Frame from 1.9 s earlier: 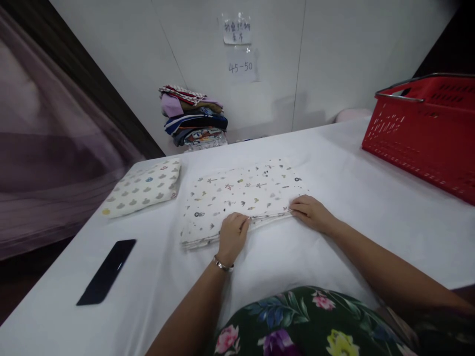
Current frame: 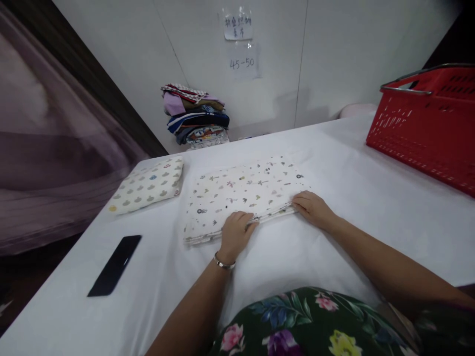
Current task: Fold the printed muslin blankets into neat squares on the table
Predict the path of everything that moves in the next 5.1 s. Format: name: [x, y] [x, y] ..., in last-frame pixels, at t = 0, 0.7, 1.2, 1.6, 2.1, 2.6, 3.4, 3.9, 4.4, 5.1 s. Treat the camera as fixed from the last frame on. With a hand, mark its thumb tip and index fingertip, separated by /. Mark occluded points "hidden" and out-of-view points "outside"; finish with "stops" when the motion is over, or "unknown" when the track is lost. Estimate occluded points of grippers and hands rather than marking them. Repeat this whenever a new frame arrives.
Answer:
left hand: [256, 222]/[255, 217] [251, 217]/[251, 218] [251, 217]/[251, 219] [255, 228]/[254, 220] [251, 218]/[251, 217] [249, 219]/[250, 216] [246, 221]/[251, 218] [246, 220]/[249, 217] [245, 223]/[251, 217] [241, 223]/[249, 216]
right hand: [295, 204]/[290, 206] [295, 209]/[288, 207] [296, 205]/[289, 202] [297, 211]/[290, 209] [297, 209]/[290, 206] [297, 208]/[290, 205] [312, 204]/[304, 199] [315, 202]/[305, 198] [308, 195]/[319, 201] [306, 177]/[309, 166]

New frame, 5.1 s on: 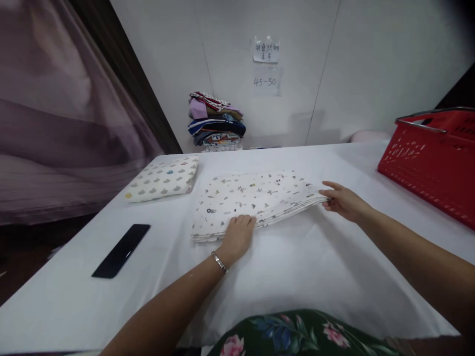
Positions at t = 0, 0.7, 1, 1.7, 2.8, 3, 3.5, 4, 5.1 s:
white muslin blanket with small mixed prints: [255, 200] [255, 186] [257, 196] [261, 208] [259, 208] [257, 208] [260, 212] [259, 211] [254, 210]
left hand: [249, 228]/[257, 223] [239, 200]/[245, 198] [246, 220]/[251, 224] [253, 238]/[256, 236] [252, 240]/[251, 242] [252, 241]/[251, 243] [251, 242]/[253, 239] [185, 253]/[186, 251] [190, 243]/[191, 246]
right hand: [319, 193]/[321, 183] [318, 181]/[315, 177] [321, 192]/[320, 192] [319, 221]/[319, 222] [254, 194]/[252, 184] [255, 193]/[254, 183] [239, 206]/[237, 198] [203, 244]/[206, 240] [201, 236]/[203, 239]

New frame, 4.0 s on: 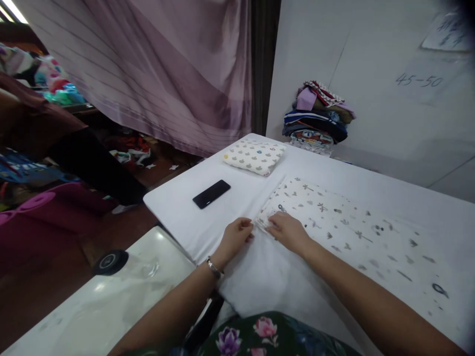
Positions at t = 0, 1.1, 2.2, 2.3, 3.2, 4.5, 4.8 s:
left hand: [253, 226]/[252, 224] [259, 220]/[258, 223] [257, 223]/[257, 224] [257, 222]/[257, 224] [258, 213]/[257, 214] [260, 222]/[256, 217] [261, 220]/[255, 214]
right hand: [268, 228]/[270, 226] [269, 220]/[269, 224] [266, 222]/[268, 226] [266, 221]/[268, 226] [265, 221]/[268, 223] [265, 223]/[266, 223] [262, 228]/[260, 227]

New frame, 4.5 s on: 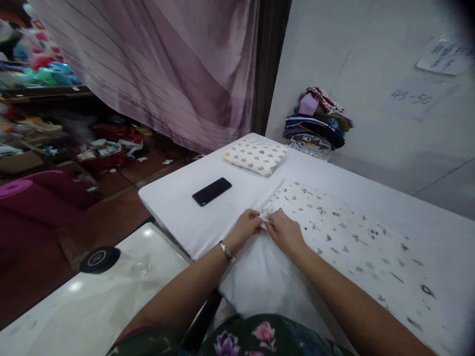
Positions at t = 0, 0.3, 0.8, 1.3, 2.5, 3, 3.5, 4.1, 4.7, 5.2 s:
white muslin blanket with small mixed prints: [345, 240] [343, 239] [338, 235] [328, 231] [322, 227] [322, 227] [322, 227] [321, 229] [320, 228] [324, 222]
right hand: [269, 222]/[269, 222] [265, 227]/[264, 226] [281, 202]/[274, 198] [281, 202]/[282, 205] [274, 198]/[271, 202] [275, 200]/[264, 202] [284, 197]/[277, 199] [291, 186]/[285, 188] [289, 182]/[285, 181] [288, 187]/[287, 178]

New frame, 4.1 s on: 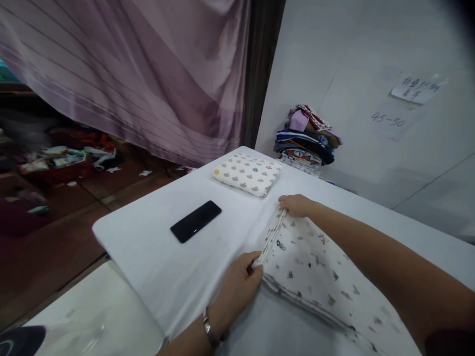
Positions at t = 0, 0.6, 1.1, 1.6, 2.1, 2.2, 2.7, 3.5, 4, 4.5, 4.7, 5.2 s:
white muslin blanket with small mixed prints: [332, 272] [331, 269] [338, 266] [342, 267] [339, 267] [338, 267] [344, 269] [359, 280] [351, 278] stops
left hand: [260, 267]/[266, 253] [260, 264]/[263, 254] [260, 262]/[262, 254] [261, 257]/[254, 249] unknown
right hand: [290, 211]/[283, 212] [288, 205]/[282, 204] [287, 212]/[285, 201] [293, 231]/[290, 215] [381, 272]/[383, 257] [388, 272]/[387, 258] [462, 325]/[446, 324] outside outside outside outside outside

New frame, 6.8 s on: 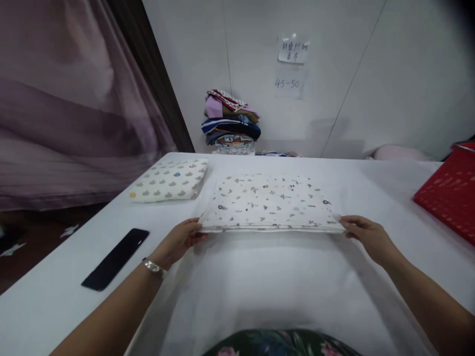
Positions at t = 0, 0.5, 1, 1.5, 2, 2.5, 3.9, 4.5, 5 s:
white muslin blanket with small mixed prints: [270, 204] [273, 216] [273, 216] [274, 215] [274, 216] [273, 216] [275, 249] stops
left hand: [206, 228]/[206, 222] [204, 245]/[203, 239] [241, 262]/[245, 248] [248, 241]/[251, 235] [245, 251]/[249, 239] [197, 252]/[217, 235] [220, 198]/[220, 195] [260, 202]/[260, 200] [258, 203]/[259, 203]
right hand: [342, 224]/[340, 222] [342, 241]/[339, 240] [304, 259]/[294, 248] [300, 244]/[292, 239] [303, 252]/[295, 238] [348, 250]/[333, 235] [325, 197]/[324, 191] [294, 201]/[291, 201] [295, 203]/[293, 206]

